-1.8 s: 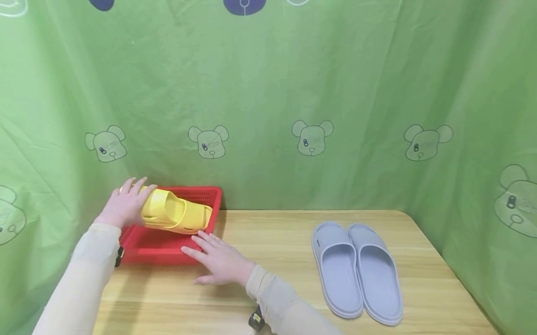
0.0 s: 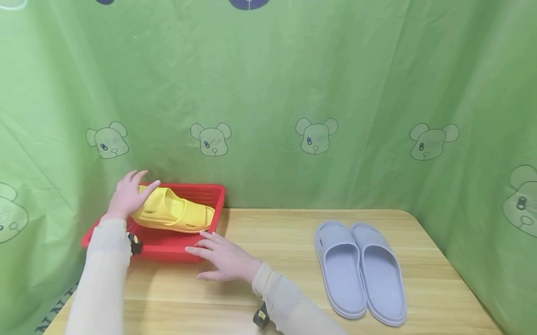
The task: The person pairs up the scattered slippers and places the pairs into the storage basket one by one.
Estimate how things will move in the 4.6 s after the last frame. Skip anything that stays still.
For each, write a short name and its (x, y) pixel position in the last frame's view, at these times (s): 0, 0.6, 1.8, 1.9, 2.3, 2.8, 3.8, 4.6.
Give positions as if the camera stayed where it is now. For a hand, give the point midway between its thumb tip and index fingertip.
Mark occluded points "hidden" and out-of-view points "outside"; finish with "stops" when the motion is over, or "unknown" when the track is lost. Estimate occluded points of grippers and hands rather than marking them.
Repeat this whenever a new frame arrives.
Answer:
left hand: (168, 176) (166, 172) (161, 177) (161, 178) (151, 179) (147, 180) (157, 183) (172, 186)

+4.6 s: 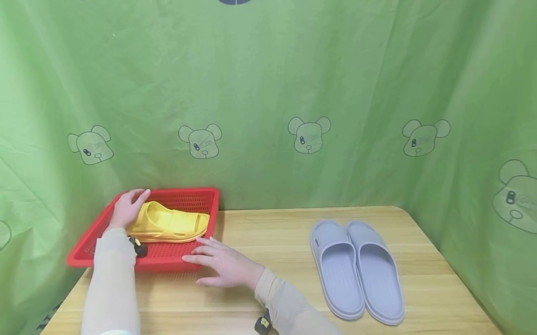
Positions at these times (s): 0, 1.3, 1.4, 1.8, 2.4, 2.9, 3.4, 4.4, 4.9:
left hand: (161, 190) (169, 186) (169, 184) (173, 179) (187, 172) (199, 172) (214, 179) (238, 199) (252, 208)

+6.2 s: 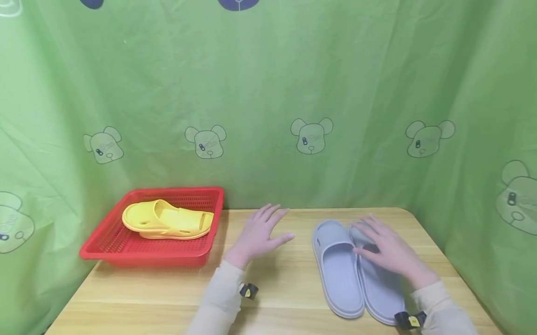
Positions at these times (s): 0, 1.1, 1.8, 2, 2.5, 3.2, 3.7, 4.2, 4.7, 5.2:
gray-blue slipper: (339, 267) (339, 267) (339, 267) (340, 267) (340, 267) (340, 267) (338, 268) (330, 263) (318, 257) (308, 250)
gray-blue slipper: (378, 274) (378, 274) (378, 274) (379, 271) (378, 271) (378, 272) (377, 274) (372, 268) (368, 265) (365, 260)
left hand: (303, 220) (338, 228) (346, 233) (348, 235) (352, 236) (354, 233) (352, 233) (345, 228) (331, 222) (315, 216)
right hand: (365, 235) (377, 234) (374, 236) (373, 236) (373, 236) (371, 235) (372, 233) (374, 230) (374, 227) (375, 223)

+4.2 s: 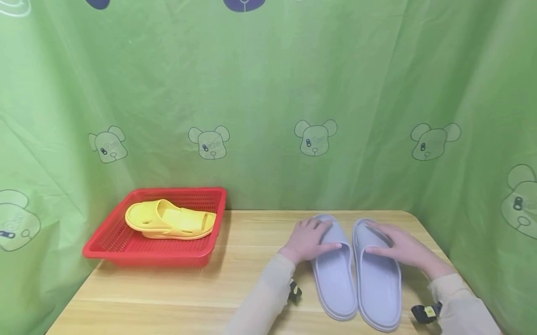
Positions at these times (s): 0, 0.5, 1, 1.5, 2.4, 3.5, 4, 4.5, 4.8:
gray-blue slipper: (333, 266) (322, 260) (311, 253) (302, 245) (290, 236) (282, 225) (278, 221) stops
gray-blue slipper: (377, 273) (373, 269) (371, 263) (367, 254) (361, 248) (359, 232) (357, 230) (354, 228) (353, 227)
left hand: (348, 231) (334, 224) (318, 218) (302, 212) (288, 210) (275, 208) stops
right hand: (377, 233) (378, 230) (379, 226) (380, 219) (377, 216) (386, 210) stops

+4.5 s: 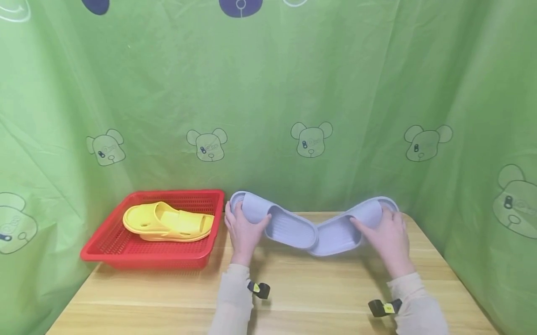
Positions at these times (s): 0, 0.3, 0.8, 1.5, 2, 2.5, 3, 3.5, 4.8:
gray-blue slipper: (274, 221) (275, 220) (282, 220) (294, 223) (296, 223) (297, 224) (300, 224) (302, 225) (326, 226)
gray-blue slipper: (351, 228) (350, 227) (348, 226) (347, 227) (348, 226) (350, 225) (348, 223) (346, 223) (370, 223)
left hand: (269, 207) (269, 206) (276, 208) (286, 211) (287, 213) (287, 213) (288, 212) (291, 213) (313, 222)
right hand: (381, 212) (381, 212) (379, 212) (379, 211) (380, 211) (381, 210) (377, 211) (374, 212) (396, 210)

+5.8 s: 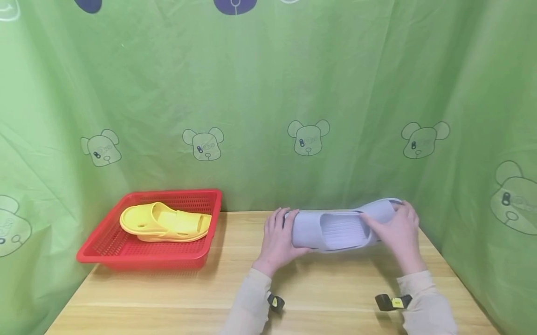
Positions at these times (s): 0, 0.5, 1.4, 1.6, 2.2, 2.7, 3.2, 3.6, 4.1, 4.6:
gray-blue slipper: (365, 223) (363, 222) (358, 220) (360, 220) (360, 221) (356, 222) (352, 217) (342, 216) (340, 219) (342, 223)
left hand: (317, 229) (318, 228) (319, 227) (321, 229) (318, 232) (318, 231) (315, 229) (305, 225) stops
right hand: (390, 209) (387, 207) (381, 207) (384, 207) (384, 207) (381, 208) (378, 204) (372, 206) (366, 219) (368, 222)

